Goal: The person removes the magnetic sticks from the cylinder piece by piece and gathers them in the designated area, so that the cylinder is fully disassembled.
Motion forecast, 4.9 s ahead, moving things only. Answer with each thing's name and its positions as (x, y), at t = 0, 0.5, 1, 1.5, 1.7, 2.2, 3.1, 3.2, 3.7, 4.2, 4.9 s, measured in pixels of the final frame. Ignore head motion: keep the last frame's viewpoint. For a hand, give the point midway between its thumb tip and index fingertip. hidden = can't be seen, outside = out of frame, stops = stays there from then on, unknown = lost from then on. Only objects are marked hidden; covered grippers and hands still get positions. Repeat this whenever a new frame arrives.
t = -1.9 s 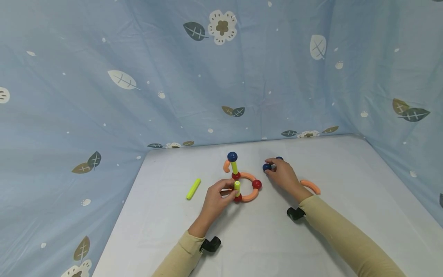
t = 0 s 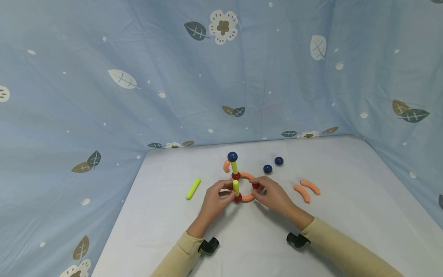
yellow-green straight magnetic stick: (236, 188) (236, 189) (237, 188) (236, 188) (236, 189) (235, 189) (235, 190) (235, 188) (229, 185) (212, 181) (189, 179)
left hand: (236, 189) (235, 190) (235, 191) (235, 192) (235, 192) (234, 193) (234, 193) (233, 192) (227, 189) (212, 186) (184, 181)
right hand: (250, 190) (240, 197) (238, 199) stops

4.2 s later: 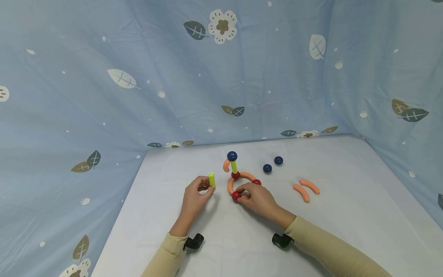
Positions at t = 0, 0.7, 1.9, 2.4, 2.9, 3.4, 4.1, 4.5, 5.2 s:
yellow-green straight magnetic stick: (212, 181) (188, 179) (179, 187) stops
left hand: (211, 186) (184, 180) (175, 190) (174, 190) (174, 189) (185, 182) (215, 171) (224, 163) (227, 164)
right hand: (236, 198) (236, 198) (236, 198) (236, 198) (239, 197) (243, 188) (241, 168) (235, 159) (230, 159)

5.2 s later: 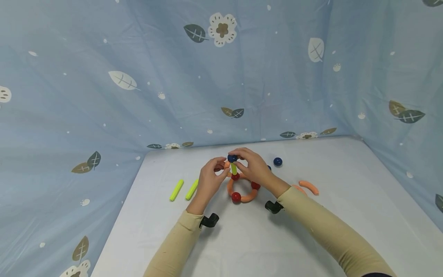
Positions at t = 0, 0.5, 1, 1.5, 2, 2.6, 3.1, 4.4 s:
orange curved magnetic stick: (225, 166) (225, 167) (225, 169) (223, 170) (214, 180) (202, 193) (198, 198) (196, 198)
left hand: (226, 164) (227, 165) (226, 165) (224, 166) (214, 175) (202, 187) (199, 192) (198, 193)

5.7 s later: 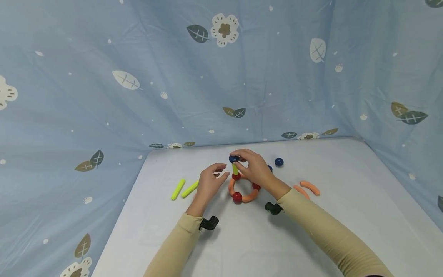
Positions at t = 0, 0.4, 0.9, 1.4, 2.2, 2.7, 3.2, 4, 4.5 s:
blue magnetic ball: (234, 158) (233, 158) (235, 157) (236, 157) (259, 154) (264, 156) (264, 159) stops
left hand: (226, 170) (232, 167) (234, 165) stops
right hand: (231, 160) (231, 160) (232, 158) (234, 158) (257, 155) (263, 157) stops

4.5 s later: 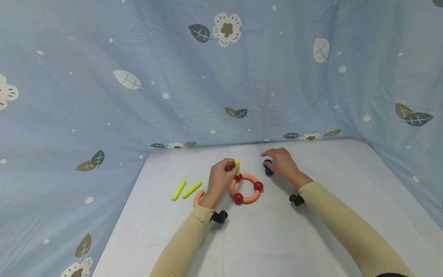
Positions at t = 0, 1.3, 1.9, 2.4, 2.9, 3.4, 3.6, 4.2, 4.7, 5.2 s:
yellow-green straight magnetic stick: (237, 167) (238, 171) (239, 171) (238, 172) (238, 171) (233, 170) (229, 167) (217, 167) (210, 169) (204, 174)
left hand: (236, 166) (237, 171) (239, 175) (238, 176) (238, 177) (232, 175) (228, 174) (214, 169) (206, 172) (200, 175)
right hand: (263, 160) (246, 181) (241, 183) stops

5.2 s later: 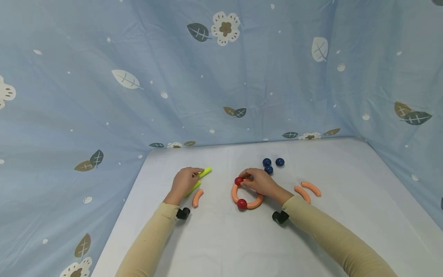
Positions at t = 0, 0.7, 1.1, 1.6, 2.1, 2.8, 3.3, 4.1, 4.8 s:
left hand: (199, 175) (199, 175) (199, 174) (205, 175) (224, 189) (241, 205) stops
right hand: (239, 183) (239, 182) (240, 182) (245, 185) (249, 198) (251, 207) (249, 208) (251, 204) (251, 202)

